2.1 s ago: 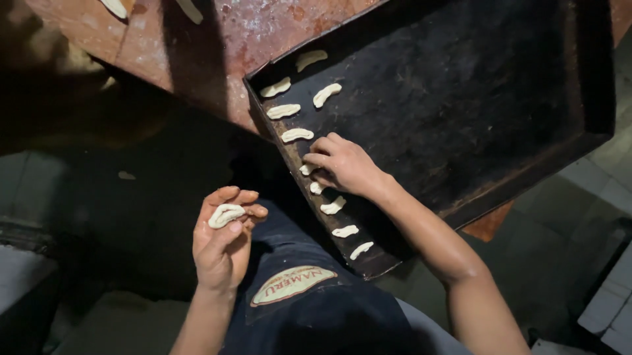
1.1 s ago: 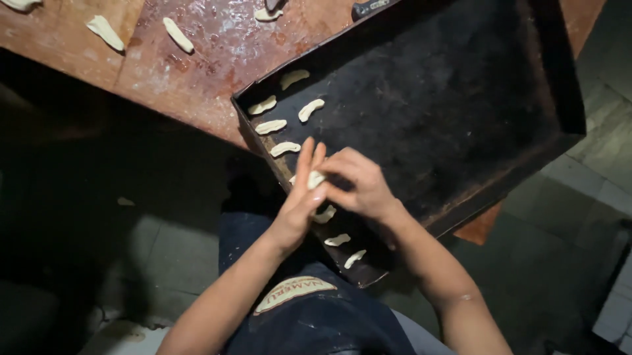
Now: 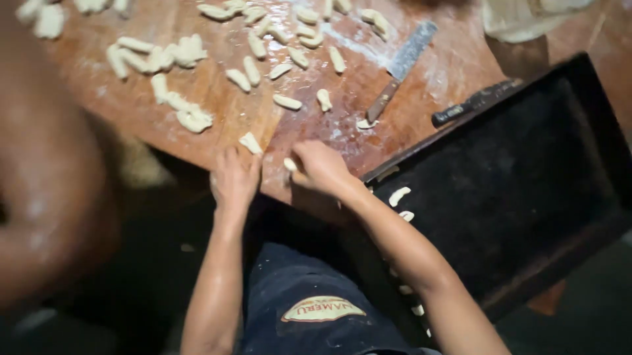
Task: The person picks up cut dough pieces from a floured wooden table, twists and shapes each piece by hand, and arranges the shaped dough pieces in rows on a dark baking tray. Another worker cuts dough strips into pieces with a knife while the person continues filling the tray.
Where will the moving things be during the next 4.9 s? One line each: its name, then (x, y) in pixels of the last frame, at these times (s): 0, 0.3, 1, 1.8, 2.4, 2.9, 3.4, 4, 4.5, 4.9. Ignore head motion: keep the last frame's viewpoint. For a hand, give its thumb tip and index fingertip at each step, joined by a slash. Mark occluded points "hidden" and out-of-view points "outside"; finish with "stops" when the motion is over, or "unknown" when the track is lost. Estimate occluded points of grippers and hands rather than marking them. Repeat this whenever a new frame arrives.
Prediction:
tapered dough piece: (251, 144) (273, 161) (431, 254) (400, 225) (377, 204) stops
long dough piece: (290, 164) (442, 263) hidden hidden (383, 223) stops
long dough piece: (287, 102) (287, 102) (287, 102) (277, 54) (405, 260) (394, 253) stops
short dough piece: (324, 100) (324, 100) (324, 100) (313, 63) (423, 294) (423, 297) hidden hidden hidden (390, 277)
slender dough piece: hidden hidden hidden hidden hidden hidden hidden hidden (418, 267) (411, 181)
left hand: (260, 156)/(236, 150) (269, 170)/(260, 155) (412, 262)/(430, 239) (285, 61)/(276, 60) (408, 266)/(403, 255) (367, 203)/(362, 191) outside (240, 0)/(226, 6) (416, 268)/(416, 264) (410, 182)/(412, 179)
right hand: (293, 170)/(298, 159) (443, 271)/(441, 260) (421, 278)/(422, 271) (320, 67)/(328, 58) (444, 303)/(443, 292) (449, 309)/(431, 280) (275, 141)/(272, 126) (264, 13)/(268, 10) (437, 292)/(445, 289) (413, 294)/(409, 296)

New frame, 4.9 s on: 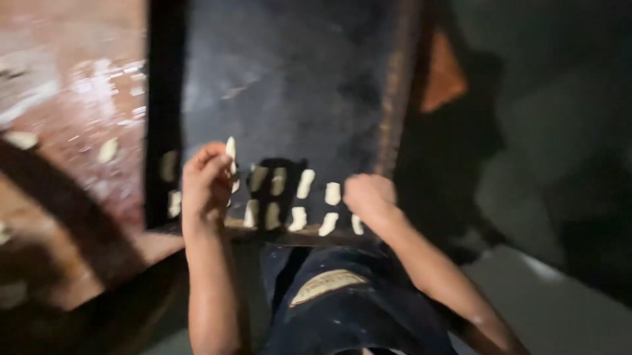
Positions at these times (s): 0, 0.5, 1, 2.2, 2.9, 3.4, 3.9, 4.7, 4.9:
slender dough piece: (231, 150) (139, 144) stops
grooved dough piece: hidden hidden hidden (224, 139) (216, 136) (206, 146) (197, 155) (197, 155) (192, 154)
short dough piece: hidden hidden hidden (261, 130) (198, 162) stops
small dough piece: hidden hidden hidden (10, 79) (10, 79) (12, 65) (281, 176) (263, 158) (255, 155)
left hand: (226, 157)/(225, 152) (111, 165)/(87, 141) outside (197, 139)/(191, 136) (178, 155)/(161, 140) outside unknown
right hand: (353, 193)/(356, 195) (234, 150)/(230, 134) (155, 157)/(132, 149) (263, 140)/(266, 127) (198, 134)/(207, 122) outside (268, 179)/(275, 173) (248, 165)/(264, 160) (219, 177)/(216, 159)

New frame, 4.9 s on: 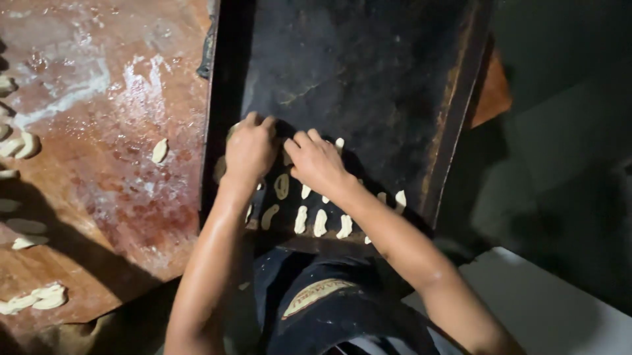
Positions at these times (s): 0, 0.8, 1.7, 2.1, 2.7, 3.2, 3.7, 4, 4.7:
grooved dough piece: (261, 140) (250, 131) (254, 145) stops
curved dough piece: hidden hidden (112, 191) (283, 178) (348, 140) (349, 160) stops
stubby dough piece: hidden hidden (133, 163) (353, 146) (369, 149) (370, 158) (374, 175) stops
oval dough piece: hidden hidden hidden hidden hidden hidden (405, 165) (397, 158) (390, 206)
left hand: (273, 136)/(273, 121) (31, 184)/(14, 180) (121, 196)/(100, 172) (289, 190)/(285, 182) (347, 160)/(346, 150) (350, 161)/(343, 146) (381, 151)/(366, 112) (330, 155)/(316, 124) outside
right hand: (292, 164)/(291, 146) (220, 139)/(215, 120) (134, 179)/(135, 162) (346, 161)/(358, 151) (362, 156)/(380, 141) (369, 168)/(382, 147) (399, 166)/(404, 164) (390, 165)/(400, 161) (265, 178)/(267, 151)

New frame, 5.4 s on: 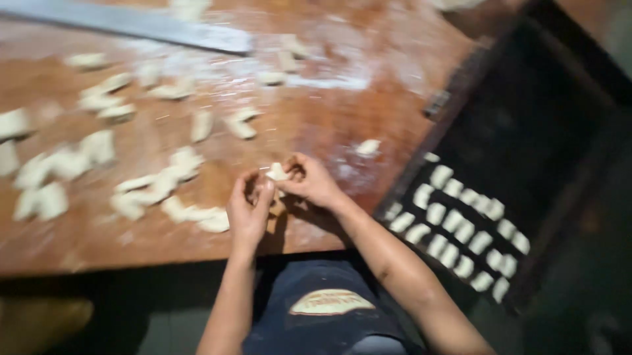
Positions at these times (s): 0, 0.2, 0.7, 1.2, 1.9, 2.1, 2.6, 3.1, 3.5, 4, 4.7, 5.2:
long dough piece: (308, 189) (332, 192) (470, 210) (464, 189) (455, 161) stops
long grooved dough piece: (278, 173) (370, 190) (566, 274) (504, 205) (478, 183) (476, 183) (468, 182) (474, 181) (479, 180) (486, 179) stops
short grooved dough piece: hidden hidden hidden hidden hidden hidden hidden hidden hidden hidden (282, 242) (478, 277)
folded dough piece: hidden hidden hidden hidden hidden hidden hidden hidden hidden hidden (271, 242) (461, 262)
small dough piece: hidden hidden hidden hidden hidden hidden hidden hidden hidden hidden (242, 262) (499, 286)
left hand: (266, 185)/(252, 173) (346, 200)/(348, 188) (479, 223)/(476, 200) (429, 147)/(429, 136) (436, 180)/(444, 169) (425, 192)/(429, 176) (421, 195)/(427, 179) (250, 268)/(242, 260) (227, 279)/(219, 271) (204, 295)/(194, 286) (272, 245)/(274, 228) (456, 270)/(454, 260)
right hand: (275, 187)/(282, 174) (354, 204)/(361, 187) (532, 273)/(540, 264) (488, 208)/(491, 198) (460, 182)/(468, 184) (450, 184)/(464, 185) (450, 172)/(464, 174) (429, 154)/(427, 137) (409, 161)/(410, 153) (179, 212)/(165, 195) (285, 247)/(284, 214) (477, 277)/(477, 262)

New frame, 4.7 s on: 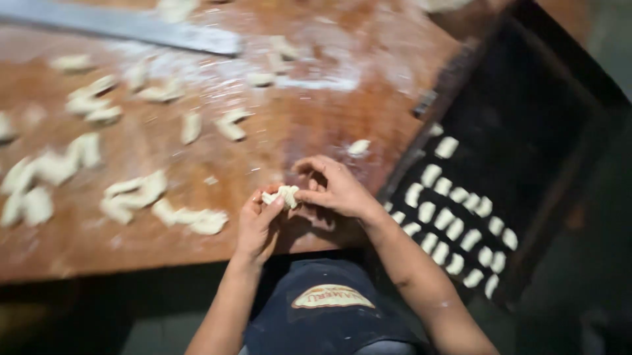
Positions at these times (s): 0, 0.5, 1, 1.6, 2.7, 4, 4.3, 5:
short grooved dough piece: (290, 195) (449, 225) (465, 183) (511, 205) stops
folded dough piece: (281, 195) (444, 214) (455, 201) (483, 212) (522, 220) stops
small dough piece: (270, 198) (439, 215) (454, 202) (479, 209) (497, 204) (535, 229) stops
left hand: (279, 200)/(280, 187) (427, 221)/(426, 215) (432, 205)/(431, 199) (457, 216)/(457, 200) (468, 218)/(475, 179) (212, 288)/(201, 276) (214, 283)/(206, 272) (405, 236)/(402, 216)
right hand: (294, 198)/(292, 171) (443, 227)/(442, 216) (463, 185)/(463, 173) (468, 217)/(465, 205) (476, 205)/(478, 197) (160, 209)/(149, 189) (130, 189)/(117, 174) (435, 244)/(440, 221)

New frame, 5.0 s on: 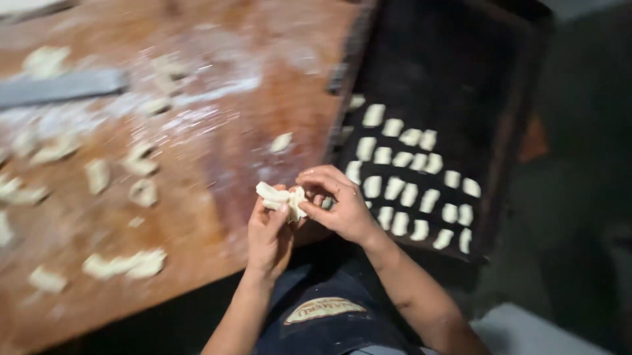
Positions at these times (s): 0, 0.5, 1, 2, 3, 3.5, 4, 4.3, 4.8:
curved dough piece: (434, 164) (434, 164) (434, 164) (434, 164) (434, 164) (434, 164) (434, 164) (417, 169) (418, 167)
small dough piece: (298, 197) (483, 193) (437, 152) (466, 150) (466, 150) (449, 142) (439, 136) stops
small dough piece: (297, 210) (376, 201) (440, 194) (455, 170) (432, 167) stops
slender dough piece: (271, 191) (409, 191) (393, 189) (431, 189) (475, 173) (471, 168) (468, 162) stops
grooved dough piece: (275, 203) (410, 199) (393, 198) (427, 197) (432, 190) (397, 182) (386, 188) (381, 182) (381, 184)
left hand: (282, 205)/(280, 188) (421, 204)/(417, 196) (405, 200)/(402, 191) (435, 204)/(437, 195) (438, 200)/(436, 177) (404, 194)/(395, 162) (391, 194)/(381, 166) (386, 192)/(380, 164) (386, 191)/(384, 165)
right hand: (301, 203)/(298, 181) (461, 199)/(457, 189) (425, 152)/(423, 144) (455, 173)/(464, 174) (468, 182)/(480, 183) (440, 142)/(439, 125) (435, 143)/(435, 125) (412, 169)/(418, 162) (408, 173)/(419, 168)

